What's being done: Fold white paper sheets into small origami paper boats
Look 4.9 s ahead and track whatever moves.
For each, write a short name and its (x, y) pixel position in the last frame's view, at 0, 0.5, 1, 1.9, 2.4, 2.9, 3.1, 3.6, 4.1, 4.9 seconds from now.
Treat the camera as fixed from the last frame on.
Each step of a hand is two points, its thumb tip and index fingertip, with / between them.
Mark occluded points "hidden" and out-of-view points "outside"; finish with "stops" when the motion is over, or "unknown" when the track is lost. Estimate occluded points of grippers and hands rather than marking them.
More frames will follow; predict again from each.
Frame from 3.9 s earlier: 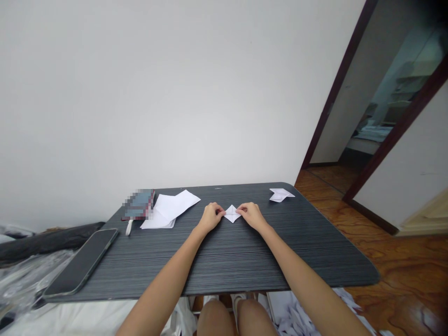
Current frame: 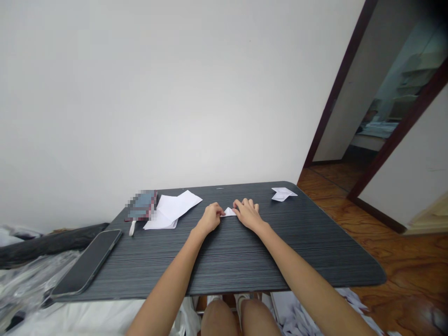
small white origami paper boat: (228, 212) (231, 209) (232, 209) (228, 207) (226, 202) (228, 206) (230, 209) stops
left hand: (218, 214)/(225, 217) (231, 211)/(231, 210) (229, 210)/(231, 210) (224, 205)/(227, 202) (226, 204)/(223, 202) (232, 211)/(232, 217) (234, 212)/(233, 223) (230, 210)/(229, 206) (230, 212)/(233, 210) (221, 206)/(227, 206)

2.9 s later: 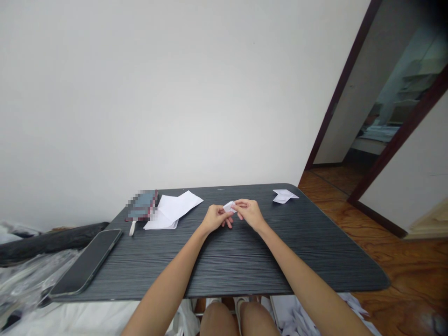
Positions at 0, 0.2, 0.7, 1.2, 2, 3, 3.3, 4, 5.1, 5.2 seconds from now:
left hand: (234, 213)/(234, 218) (235, 214)/(234, 224) (231, 211)/(230, 207) (232, 213)/(234, 212) (223, 207)/(228, 207) (228, 214)/(230, 212) (228, 211)/(228, 208) (225, 207)/(228, 201) (224, 210)/(226, 213) (224, 210)/(227, 213)
right hand: (232, 206)/(232, 206) (233, 204)/(233, 208) (231, 207)/(228, 210) (233, 207)/(228, 211) (239, 211)/(232, 214) (237, 213)/(237, 214) (235, 212)/(240, 213) (239, 204)/(235, 206) (239, 211)/(230, 208) (238, 213)/(229, 208)

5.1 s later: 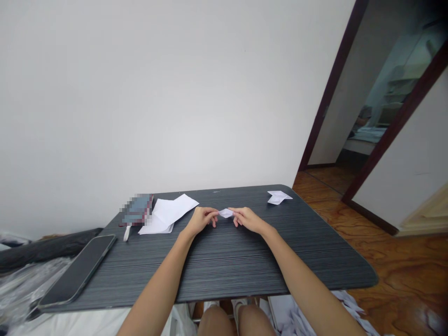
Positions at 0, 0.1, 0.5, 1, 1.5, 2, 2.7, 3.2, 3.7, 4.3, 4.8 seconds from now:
small white origami paper boat: (226, 213) (225, 214) (236, 205) (280, 209) (284, 209) stops
white paper sheet: (176, 208) (176, 208) (176, 208) (176, 208) (178, 204) (221, 207) (227, 210) (226, 211) (227, 221) (224, 220) (224, 220)
left hand: (218, 212)/(221, 216) (219, 213)/(222, 215) (217, 210)/(219, 202) (204, 204)/(206, 202) (190, 208)/(185, 210) (214, 202)/(218, 204) (216, 209)/(220, 209) (219, 210)/(215, 195) (222, 212)/(220, 196) (219, 205)/(218, 202) (219, 205)/(219, 203)
right hand: (233, 213)/(225, 210) (232, 215)/(224, 210) (244, 201)/(238, 199) (287, 206)/(283, 201) (269, 195)/(270, 182) (231, 209)/(230, 208) (235, 206)/(231, 204) (240, 206)/(232, 204) (230, 209)/(229, 205) (232, 206)/(233, 206) (232, 207)/(235, 207)

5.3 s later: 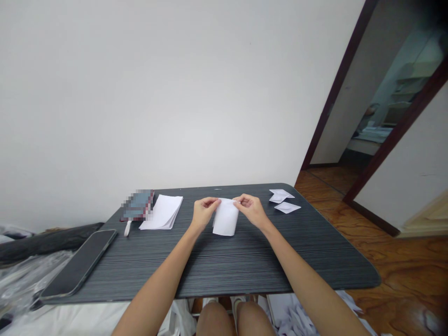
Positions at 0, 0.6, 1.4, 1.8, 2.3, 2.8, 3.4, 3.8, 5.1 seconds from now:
white paper sheet: (226, 217) (226, 216) (217, 206) (217, 203) (224, 212) (219, 213) (227, 215) (230, 206) (228, 205)
left hand: (221, 202)/(221, 202) (219, 200)/(220, 201) (207, 195)/(208, 195) (203, 194)/(203, 193) (225, 209)/(234, 204) (210, 200)/(211, 203) (224, 209)/(224, 211) (205, 197)/(206, 193) (218, 203)/(219, 205)
right hand: (234, 203)/(237, 204) (232, 205)/(229, 206) (229, 216)/(228, 218) (234, 206)/(230, 210) (232, 208)/(230, 210) (235, 205)/(233, 211) (228, 210)/(226, 211) (236, 203)/(235, 206) (235, 203)/(230, 199)

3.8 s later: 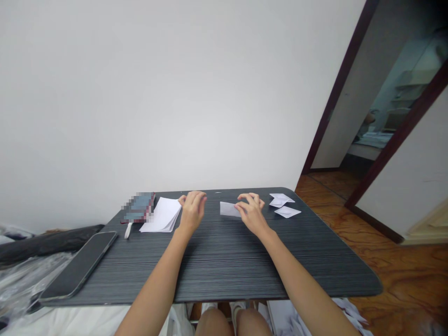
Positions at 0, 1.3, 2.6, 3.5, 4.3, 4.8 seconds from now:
white paper sheet: (231, 209) (229, 208) (231, 213) (226, 217) stops
left hand: (206, 199)/(208, 196) (220, 205)/(221, 208) (224, 210)/(229, 207) (223, 206)/(223, 201) stops
right hand: (237, 206)/(236, 209) (236, 206)/(232, 202) (236, 207)/(231, 198) (233, 209)/(232, 207) stops

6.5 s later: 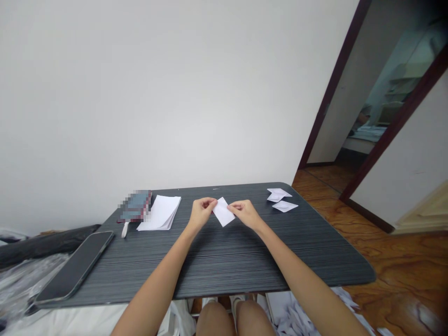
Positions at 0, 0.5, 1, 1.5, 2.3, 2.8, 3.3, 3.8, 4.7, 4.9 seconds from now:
white paper sheet: (223, 212) (222, 212) (225, 211) (235, 212) (231, 208) (233, 206) (233, 207) (233, 208) (230, 214) (232, 215)
left hand: (219, 203)/(220, 205) (218, 199)/(217, 209) (219, 201)/(220, 192) (227, 218)/(232, 208) (225, 208)/(227, 208) (225, 207)/(227, 199) (227, 208)/(226, 197) (226, 207)/(224, 196) (226, 214)/(224, 224) (227, 214)/(223, 228)
right hand: (228, 208)/(224, 211) (226, 208)/(225, 212) (234, 204)/(233, 210) (239, 199)/(238, 204) (235, 204)/(231, 199) (236, 200)/(235, 201) (235, 203)/(240, 205) (232, 208)/(239, 187) (232, 212)/(230, 213) (231, 214)/(229, 216)

